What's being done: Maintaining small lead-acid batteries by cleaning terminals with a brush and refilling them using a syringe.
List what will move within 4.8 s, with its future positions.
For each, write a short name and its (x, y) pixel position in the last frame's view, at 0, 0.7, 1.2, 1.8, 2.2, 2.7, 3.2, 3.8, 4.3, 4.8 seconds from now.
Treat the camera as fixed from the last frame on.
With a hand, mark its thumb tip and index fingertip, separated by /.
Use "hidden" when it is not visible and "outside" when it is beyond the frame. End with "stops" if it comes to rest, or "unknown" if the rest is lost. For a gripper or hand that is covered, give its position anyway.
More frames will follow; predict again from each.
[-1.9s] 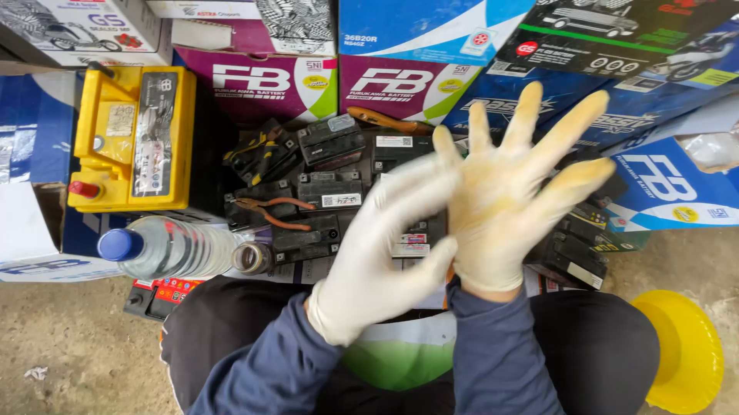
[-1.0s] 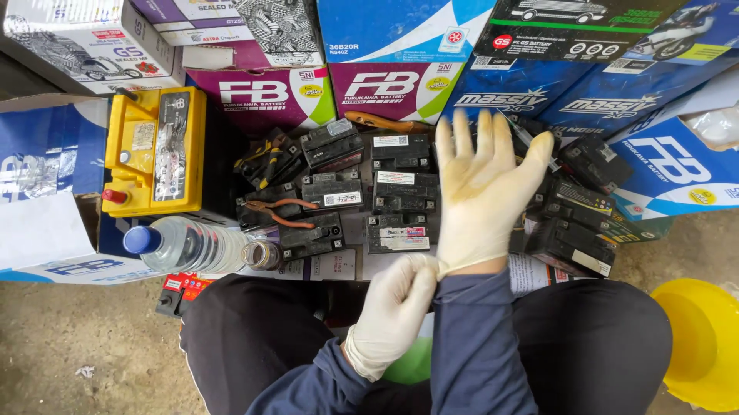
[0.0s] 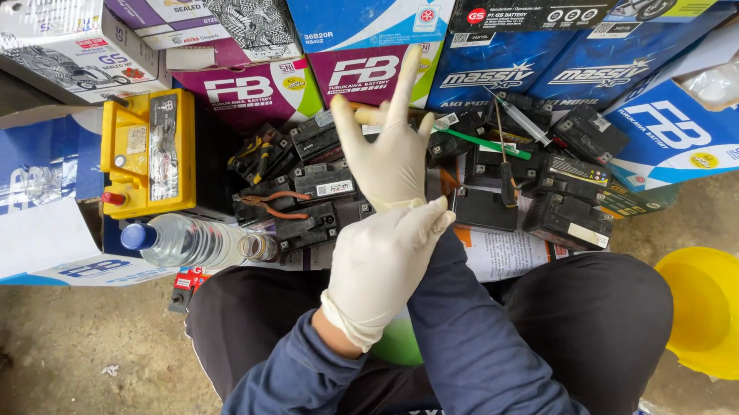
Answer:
left hand: (444, 218)/(439, 207) (496, 276)/(518, 257) (417, 245)/(417, 226) (435, 287)/(432, 301) (444, 278)/(439, 285) (323, 140)/(351, 108) (305, 116)/(330, 82) (298, 113)/(318, 99) (235, 89)/(283, 66) (256, 84)/(294, 52)
right hand: (336, 104)/(421, 53) (327, 148)/(345, 150) (550, 113)/(502, 80) (614, 112)/(558, 29) (590, 104)/(534, 44) (438, 140)/(472, 74) (378, 203)/(404, 153) (368, 231)/(354, 234) (341, 246)/(336, 233) (319, 277)/(324, 284)

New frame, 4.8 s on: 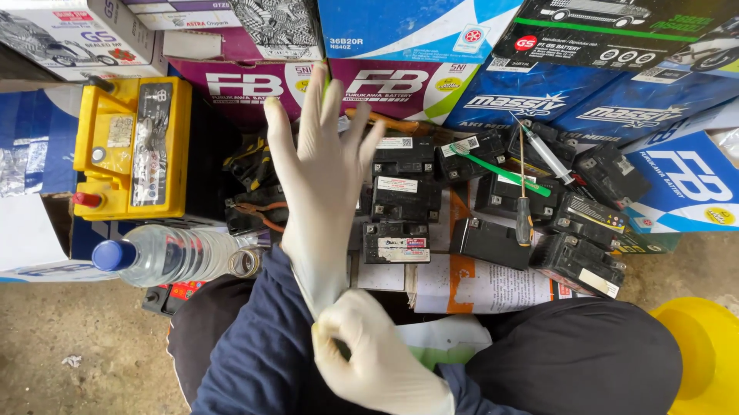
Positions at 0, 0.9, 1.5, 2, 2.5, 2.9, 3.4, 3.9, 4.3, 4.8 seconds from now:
left hand: (273, 105)/(317, 65) (297, 137)/(407, 109) (428, 182)/(403, 127) (437, 213)/(427, 144) (447, 184)/(403, 215) (457, 205)/(441, 135) (462, 222)/(446, 158) (482, 255)/(493, 218) (476, 233)/(479, 200) (469, 202)/(441, 134)
right hand: (320, 325)/(326, 336) (475, 189)/(470, 179) (320, 288)/(327, 241) (315, 296)/(318, 301) (338, 308)/(341, 291) (457, 210)/(453, 188) (506, 177)/(504, 161) (537, 173)/(552, 156) (497, 175)/(505, 155) (498, 164)/(502, 161)

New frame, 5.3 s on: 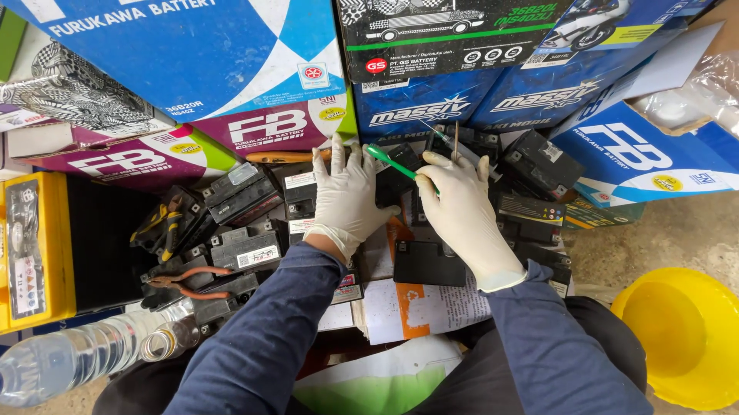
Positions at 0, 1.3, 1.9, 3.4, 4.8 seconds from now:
green toothbrush: (415, 176) (466, 128) (494, 113) (347, 252) (351, 280)
small black battery with white QR label: (393, 169) (392, 171) (390, 163) (309, 230) (307, 228)
left hand: (398, 217)/(366, 145) (392, 200)/(372, 158) (381, 202)/(368, 129) (295, 241)/(294, 197) (287, 233)/(296, 200)
right hand: (416, 176)/(417, 175) (480, 139)/(454, 137) (497, 135)/(485, 113) (359, 281)/(345, 245) (358, 296)/(344, 275)

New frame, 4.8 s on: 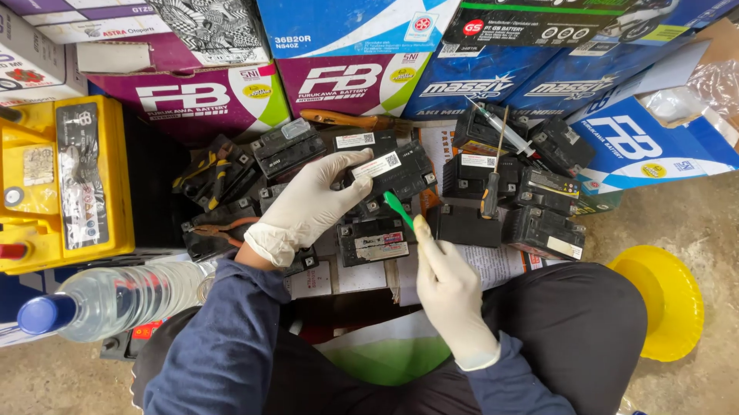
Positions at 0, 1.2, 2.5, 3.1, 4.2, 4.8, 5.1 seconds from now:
green toothbrush: (417, 233) (390, 238) (422, 235) (433, 220) (439, 191) (451, 203) (436, 229)
left hand: (371, 181)/(373, 153) (373, 178)/(375, 154) (381, 179)/(387, 155) (376, 180)/(389, 155) (375, 180)/(384, 148) (367, 190)/(404, 153) (372, 187)/(406, 151)
right hand: (423, 248)/(416, 226) (406, 250)/(389, 233) (427, 250)/(425, 225) (442, 237)/(437, 206) (448, 214)/(442, 182) (460, 224)/(450, 197) (452, 240)/(436, 228)

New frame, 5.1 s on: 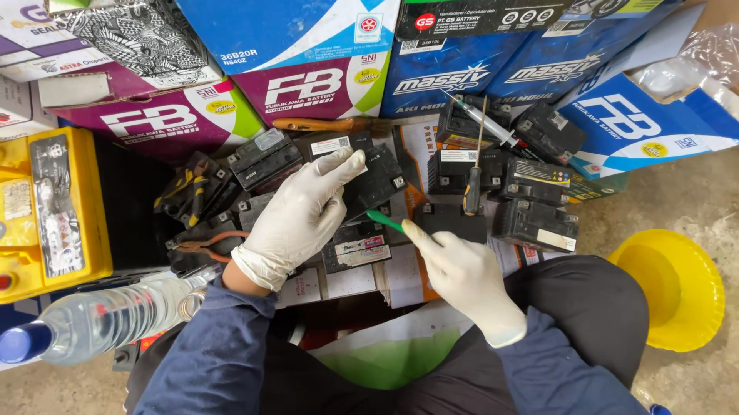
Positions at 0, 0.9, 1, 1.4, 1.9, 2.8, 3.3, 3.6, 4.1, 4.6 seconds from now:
green toothbrush: (410, 232) (412, 193) (391, 195) (367, 198) (373, 176) (385, 174) (374, 190) (371, 189) (402, 177) (388, 203)
left hand: (339, 194)/(369, 155) (364, 221)/(339, 113) (360, 225)/(319, 126) (326, 186)/(321, 141) (336, 188)/(310, 139) (336, 188)/(313, 138) (339, 188)/(318, 138) (338, 188)/(318, 139) (339, 188)/(321, 141) (338, 188)/(325, 141)
right hand: (427, 241)/(410, 231) (430, 220)/(414, 187) (401, 220)/(387, 183) (385, 226)/(366, 192) (392, 200)/(370, 167) (402, 201)/(382, 164) (392, 218)/(372, 182) (388, 218)/(367, 183) (415, 204)/(401, 169) (401, 231)/(388, 195)

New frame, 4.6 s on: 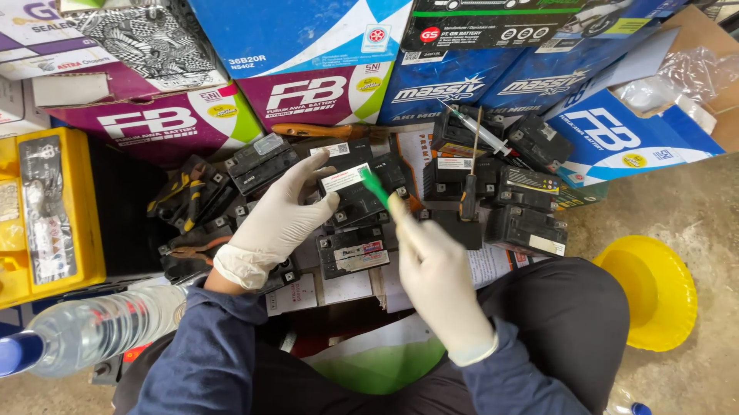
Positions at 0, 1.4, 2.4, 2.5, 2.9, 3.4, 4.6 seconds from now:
green toothbrush: (393, 207) (412, 226) (375, 248) (382, 251) (378, 247) (385, 235) (395, 239)
left hand: (342, 193)/(328, 146) (337, 193)/(345, 162) (338, 192)/(346, 163) stops
right hand: (404, 235)/(392, 200) (438, 275)/(415, 222) (379, 263)/(366, 237) (386, 268)/(372, 244) (384, 267)/(375, 236) (395, 255)/(386, 229) (399, 251)/(394, 243)

